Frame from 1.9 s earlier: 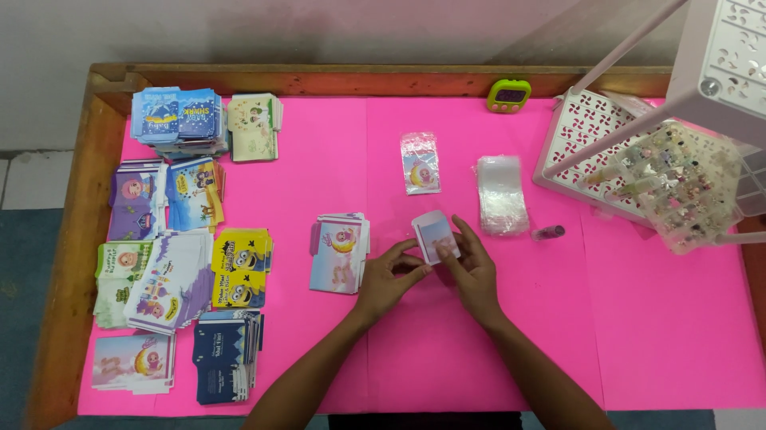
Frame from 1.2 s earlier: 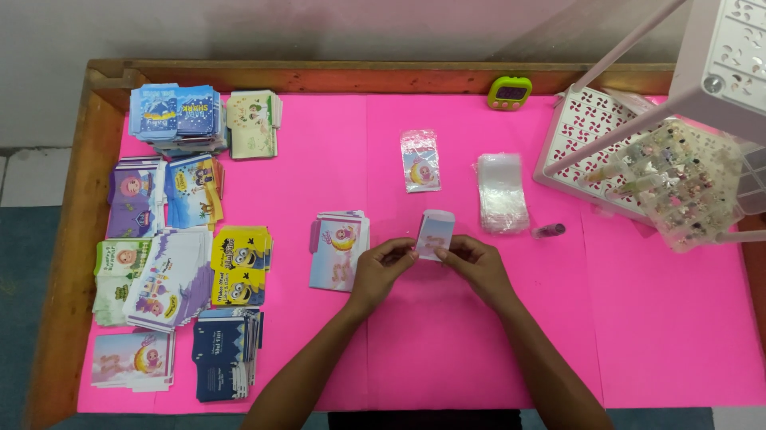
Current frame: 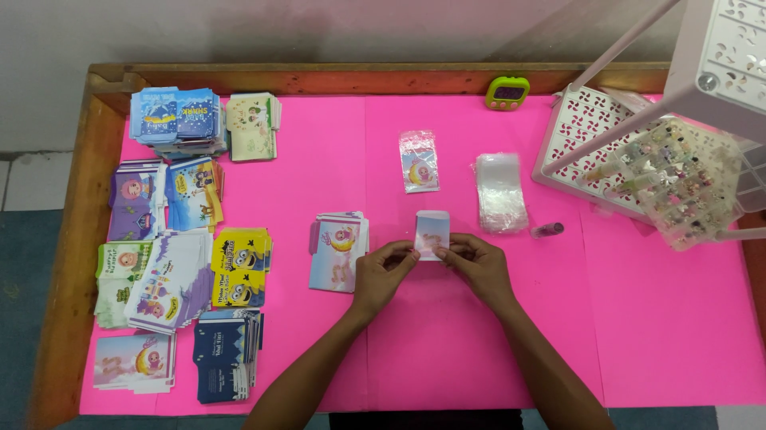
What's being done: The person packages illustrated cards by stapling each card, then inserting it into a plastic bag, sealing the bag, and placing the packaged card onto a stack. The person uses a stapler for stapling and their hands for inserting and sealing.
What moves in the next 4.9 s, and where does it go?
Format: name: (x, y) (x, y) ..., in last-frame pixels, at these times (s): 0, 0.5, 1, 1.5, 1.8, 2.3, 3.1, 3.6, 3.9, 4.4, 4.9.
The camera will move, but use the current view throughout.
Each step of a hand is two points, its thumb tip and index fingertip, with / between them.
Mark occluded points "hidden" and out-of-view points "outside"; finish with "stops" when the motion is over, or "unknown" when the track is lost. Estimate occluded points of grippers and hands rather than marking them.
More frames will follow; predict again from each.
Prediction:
illustrated card with moon design: (432, 235) (435, 241) (436, 243) (439, 250) (441, 251) (441, 253) (442, 256) (440, 251) (437, 245) stops
right hand: (439, 255)/(444, 239) (442, 257)/(449, 231) (441, 257)/(450, 233) (443, 250)/(448, 250) (445, 250)/(452, 253) (451, 246)/(453, 246) (454, 245)/(457, 251) (449, 246)/(450, 245) (442, 248)/(442, 241) (440, 251)/(442, 257) (435, 257)/(438, 238)

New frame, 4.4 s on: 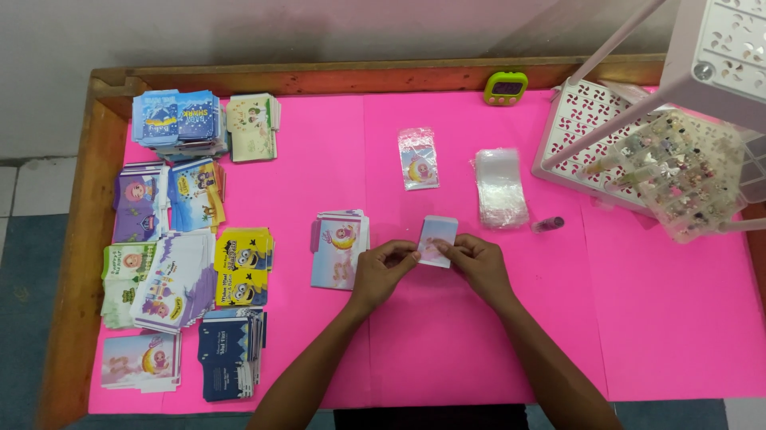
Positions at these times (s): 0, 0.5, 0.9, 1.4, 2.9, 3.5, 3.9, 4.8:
illustrated card with moon design: (437, 241) (434, 239) (437, 242) (425, 278) (429, 290) (423, 245) (434, 254) (431, 262)
left hand: (419, 257)/(417, 249) (417, 253)/(414, 248) (422, 259)/(420, 251) (426, 260)/(422, 250) (423, 259)/(423, 260) (427, 267)/(430, 267) (415, 250)/(406, 228) (416, 251)/(412, 245)
right hand: (442, 248)/(444, 254) (437, 254)/(440, 235) (451, 239)/(441, 244) (432, 265)/(425, 261) (430, 263)/(431, 272) (442, 247)/(428, 262) (434, 247)/(433, 257) (432, 254)/(429, 258)

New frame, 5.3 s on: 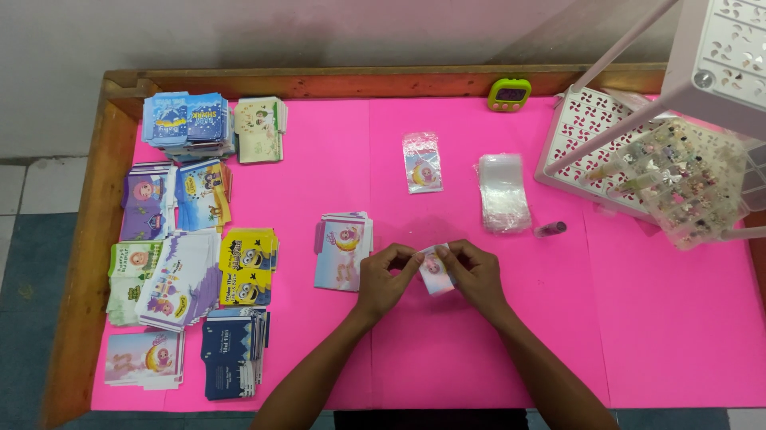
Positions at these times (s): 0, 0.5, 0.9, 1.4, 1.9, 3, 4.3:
illustrated card with moon design: (436, 270) (441, 272) (439, 271) (440, 279) (430, 289) (429, 245) (434, 264)
left hand: (420, 257)/(420, 257) (425, 259)/(426, 259) (420, 258)/(420, 259) (424, 260)/(416, 252) (423, 259)/(424, 261) (413, 252)/(404, 235) (418, 267)/(415, 270)
right hand: (439, 250)/(437, 258) (447, 247)/(441, 256) (457, 241)/(438, 248) (445, 255)/(438, 265) (430, 265)/(430, 275) (444, 245)/(446, 242) (451, 248)/(442, 238)

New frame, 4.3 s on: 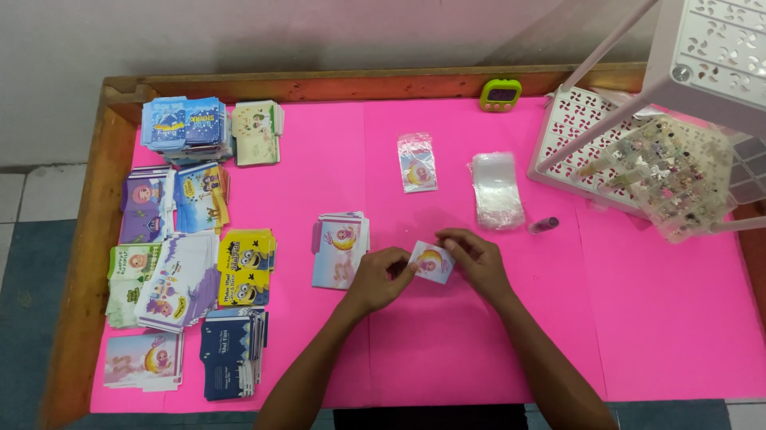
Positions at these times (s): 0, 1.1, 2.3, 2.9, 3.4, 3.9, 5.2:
illustrated card with moon design: (431, 262) (426, 282) (416, 275) (420, 286) (423, 245) (420, 240) (424, 284)
left hand: (415, 264)/(412, 268) (414, 258)/(416, 258) (404, 251)/(403, 254) (413, 262)/(413, 252) (421, 256)/(415, 257) (413, 253)/(408, 250) (419, 259)/(418, 260)
right hand: (447, 245)/(438, 235) (427, 267)/(424, 264) (438, 266)/(439, 273) (426, 275)/(421, 268) (428, 261)/(432, 250) (425, 265)/(427, 262) (429, 267)/(422, 273)

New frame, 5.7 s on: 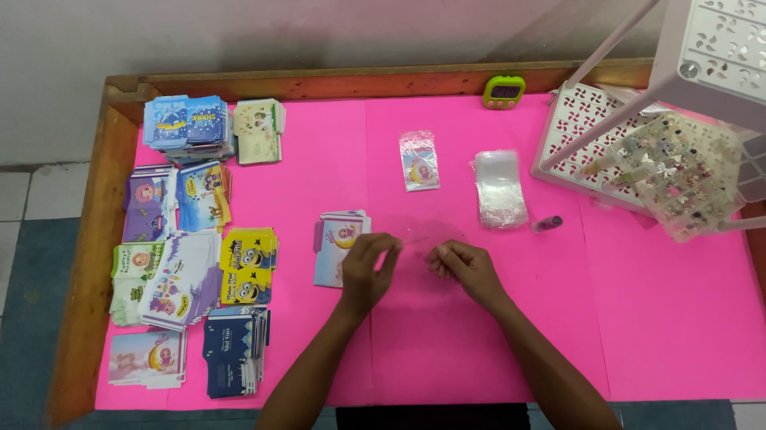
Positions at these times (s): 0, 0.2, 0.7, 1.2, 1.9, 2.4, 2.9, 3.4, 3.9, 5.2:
illustrated card with moon design: (419, 247) (429, 242) (429, 269) (424, 250) (432, 259) (438, 262) (434, 260) (431, 258) (441, 251) (415, 252)
clear plastic bag: hidden hidden hidden hidden (497, 184) (498, 190) (400, 235) (383, 235) (387, 242) (392, 230)
left hand: (399, 243)/(399, 244) (436, 278)/(431, 267) (415, 250)/(411, 231) (409, 248)/(413, 246) (414, 258)/(420, 247) (424, 264)/(428, 247) (395, 240)/(387, 216) (382, 235)/(378, 215) (388, 240)/(388, 220) (399, 245)/(384, 216)
right hand: (442, 248)/(430, 260) (443, 246)/(437, 254) (438, 255)/(430, 257) (439, 254)/(436, 246) (466, 224)/(494, 205) (463, 225)/(496, 203) (405, 283)/(403, 254) (426, 263)/(435, 240) (439, 251)/(447, 237) (428, 261)/(426, 250)

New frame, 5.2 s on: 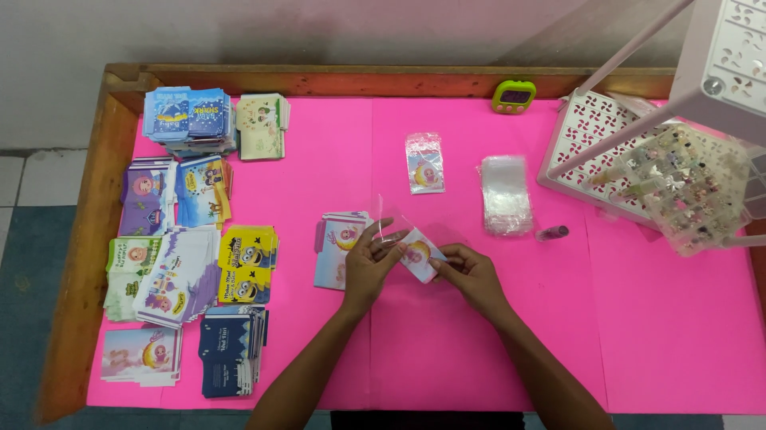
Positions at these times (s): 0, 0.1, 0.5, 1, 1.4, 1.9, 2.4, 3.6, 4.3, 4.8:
illustrated card with moon design: (420, 254) (419, 254) (423, 246) (425, 239) (426, 243) (428, 243) (428, 240) (431, 242) stops
clear plastic bag: (399, 232) (401, 234) (418, 240) (422, 237) (427, 242) (432, 244) (433, 243) (436, 244) (431, 247) (431, 248)
left hand: (406, 247)/(391, 217) (410, 249)/(395, 220) (411, 253)/(405, 231) (418, 254)/(412, 245) (425, 262)/(419, 254) (412, 251)/(409, 247) (409, 250)/(407, 241) (406, 247)/(404, 241) stops
right hand: (434, 264)/(432, 253) (434, 263)/(433, 252) (443, 259)/(442, 246) (439, 257)/(442, 245) (443, 254)/(444, 251) (443, 252)/(448, 253) (440, 250)/(447, 246) (445, 250)/(452, 243) (438, 254)/(444, 246) (438, 255)/(445, 244)

